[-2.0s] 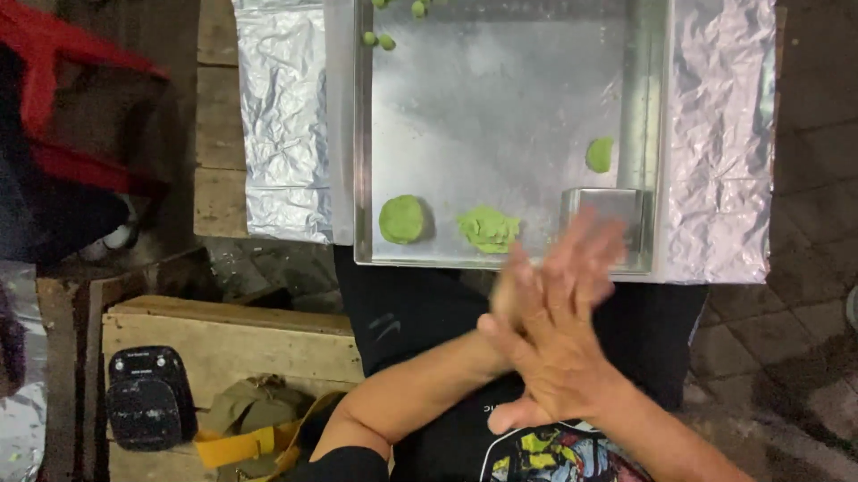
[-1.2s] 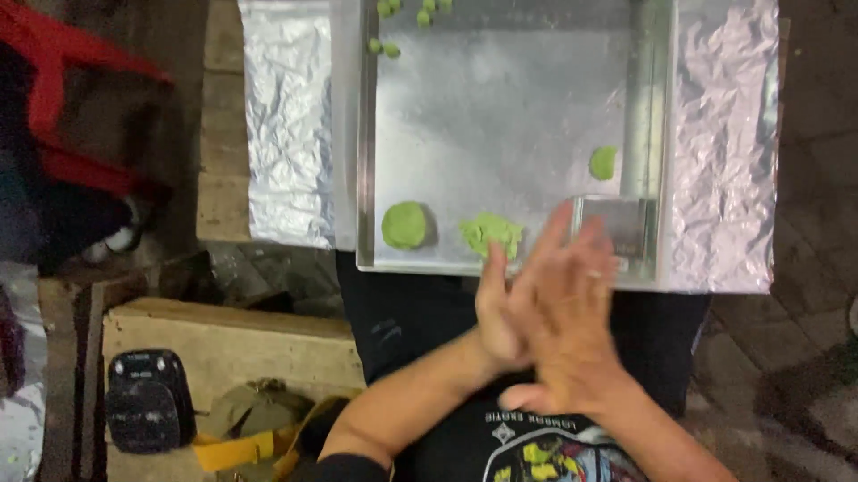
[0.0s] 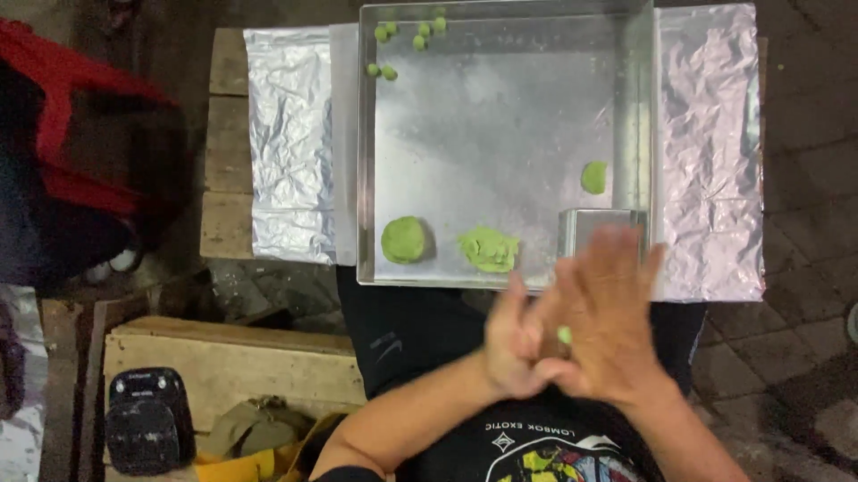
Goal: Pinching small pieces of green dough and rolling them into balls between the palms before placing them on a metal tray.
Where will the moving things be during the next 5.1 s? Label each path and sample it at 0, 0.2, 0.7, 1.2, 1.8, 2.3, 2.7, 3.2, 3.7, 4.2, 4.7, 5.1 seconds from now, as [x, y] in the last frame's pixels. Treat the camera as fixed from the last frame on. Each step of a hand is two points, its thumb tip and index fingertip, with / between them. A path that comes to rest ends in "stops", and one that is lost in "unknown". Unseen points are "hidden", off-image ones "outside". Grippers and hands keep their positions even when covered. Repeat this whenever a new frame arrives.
small green dough ball: [564, 335] [556, 321] [540, 296] [393, 70] stops
left hand: [522, 297]/[586, 271] [512, 257]/[592, 235] [519, 254]/[564, 254] [360, 104]/[388, 112] [486, 249]/[486, 235] [491, 255]/[499, 243] [484, 262]/[500, 239] [490, 253]/[501, 240] stops
right hand: [544, 378]/[567, 263] [510, 408]/[500, 289] [521, 326]/[534, 233] [541, 328]/[558, 251] [531, 273]/[532, 260] [503, 263]/[514, 248] [509, 255]/[514, 243] [601, 245]/[601, 237] [613, 248]/[614, 239] [531, 265]/[533, 263] [508, 264]/[513, 265] [601, 247]/[596, 242]

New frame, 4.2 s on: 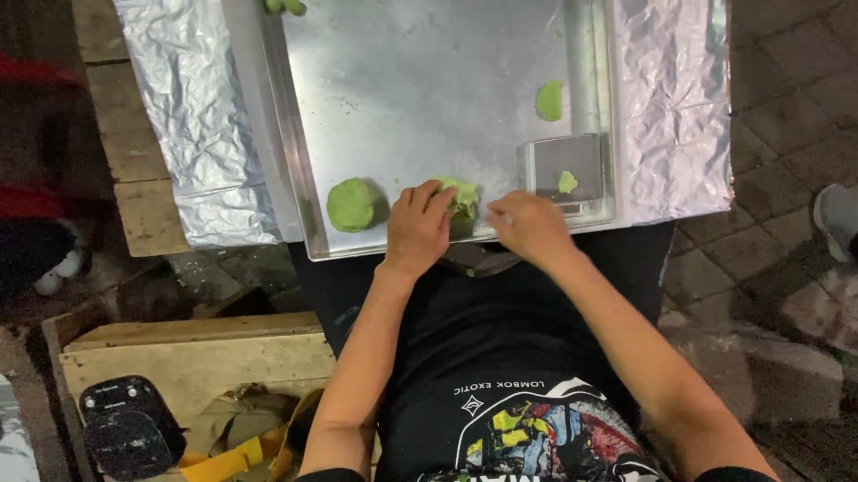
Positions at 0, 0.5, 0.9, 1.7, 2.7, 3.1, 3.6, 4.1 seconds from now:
small green dough piece: [567, 182] [567, 182] [560, 181] [506, 227] [493, 237] [513, 234] [495, 243] hidden
left hand: [446, 210]/[453, 193] [439, 209]/[452, 192] [447, 210]/[451, 191] [507, 233]/[504, 218] [483, 228]/[486, 230] [517, 261]/[511, 230] [478, 246]/[458, 178] [428, 243]/[432, 141]
right hand: [489, 214]/[491, 212] [466, 217]/[472, 216] [560, 184]/[554, 179] [513, 232]/[515, 221] [497, 252]/[496, 239] [516, 229]/[507, 229] [505, 244]/[490, 228] [521, 385]/[517, 240]

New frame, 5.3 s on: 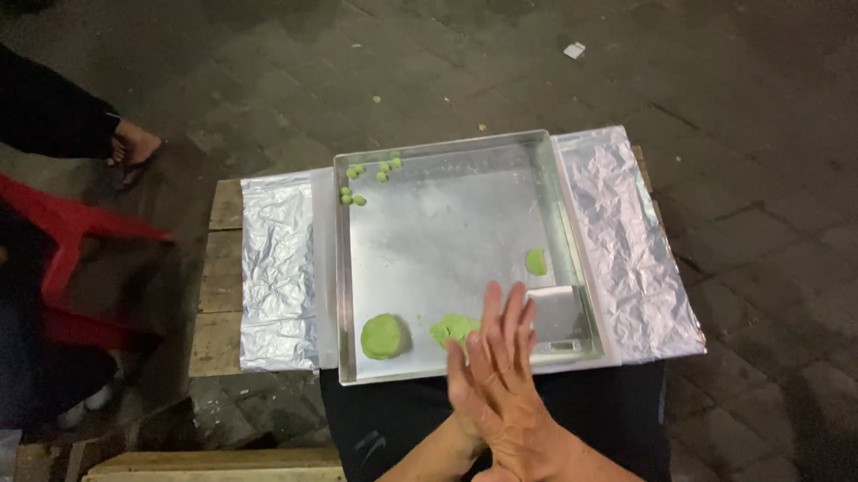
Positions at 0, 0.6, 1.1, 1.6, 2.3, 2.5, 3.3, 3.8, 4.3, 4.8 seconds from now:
left hand: [456, 335]/[496, 284] [425, 317]/[469, 266] [436, 338]/[487, 284] [471, 409]/[474, 333] [456, 330]/[497, 283] [424, 337]/[478, 286] [450, 353]/[516, 311] [437, 335]/[501, 295] [433, 332]/[488, 295] [473, 358]/[538, 328]
right hand: [475, 462]/[481, 344] outside/[448, 380] [494, 443]/[491, 336] [495, 465]/[484, 344] outside/[436, 387] [465, 470]/[471, 333] [487, 465]/[478, 352] outside/[455, 380] outside/[443, 400] [493, 447]/[489, 345]

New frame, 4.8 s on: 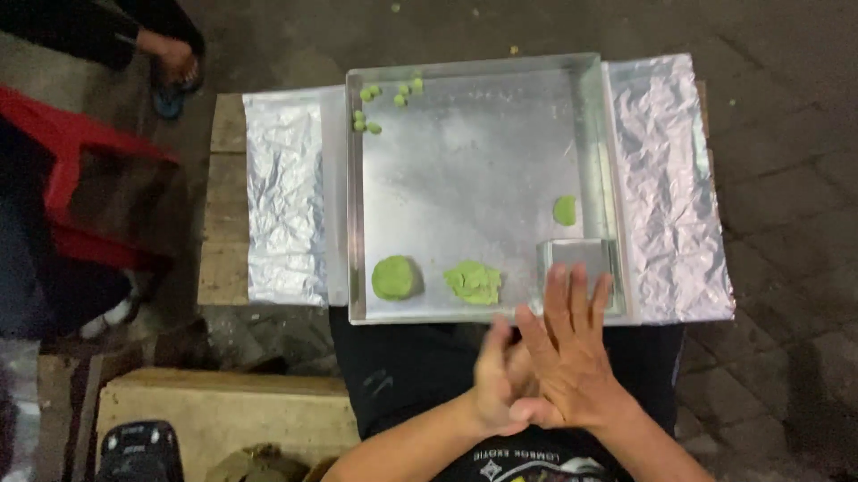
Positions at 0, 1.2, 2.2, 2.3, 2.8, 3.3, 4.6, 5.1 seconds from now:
small green dough piece: hidden hidden [492, 326] [494, 327] [526, 293] [526, 293] [529, 294] [537, 298]
left hand: [498, 318]/[573, 290] [497, 286]/[575, 262] [460, 256]/[524, 215] [461, 254]/[519, 215] [529, 295]/[525, 285] [530, 292]/[525, 287] [533, 294]/[529, 285] [537, 296]/[532, 291]
right hand: [516, 414]/[523, 309] [474, 471]/[467, 351] [493, 330]/[485, 300] [490, 333]/[485, 309] [526, 298]/[530, 290] [534, 304]/[540, 286] [531, 309]/[539, 303] [535, 309]/[543, 297]

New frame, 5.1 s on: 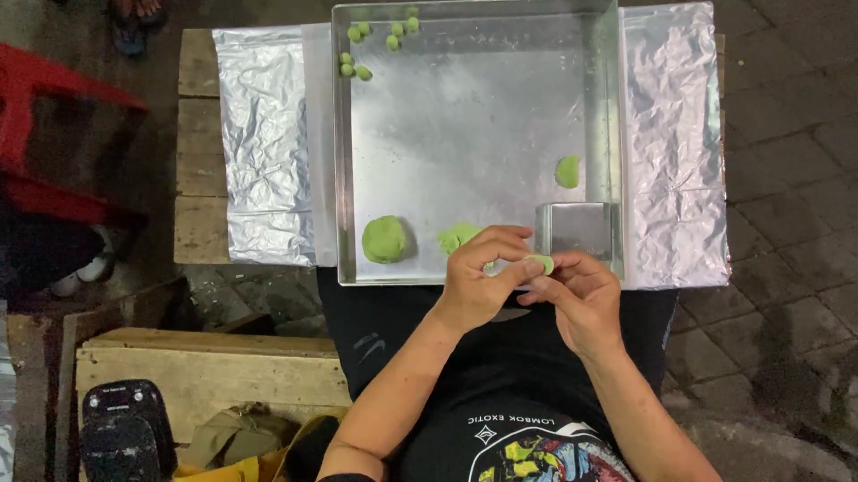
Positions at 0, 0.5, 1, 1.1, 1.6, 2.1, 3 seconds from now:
left hand: [540, 263]/[534, 258] [532, 256]/[533, 245] [524, 256]/[527, 259] [526, 256]/[528, 256] [517, 250]/[522, 240] [529, 259]/[532, 239] [537, 266]/[531, 246]

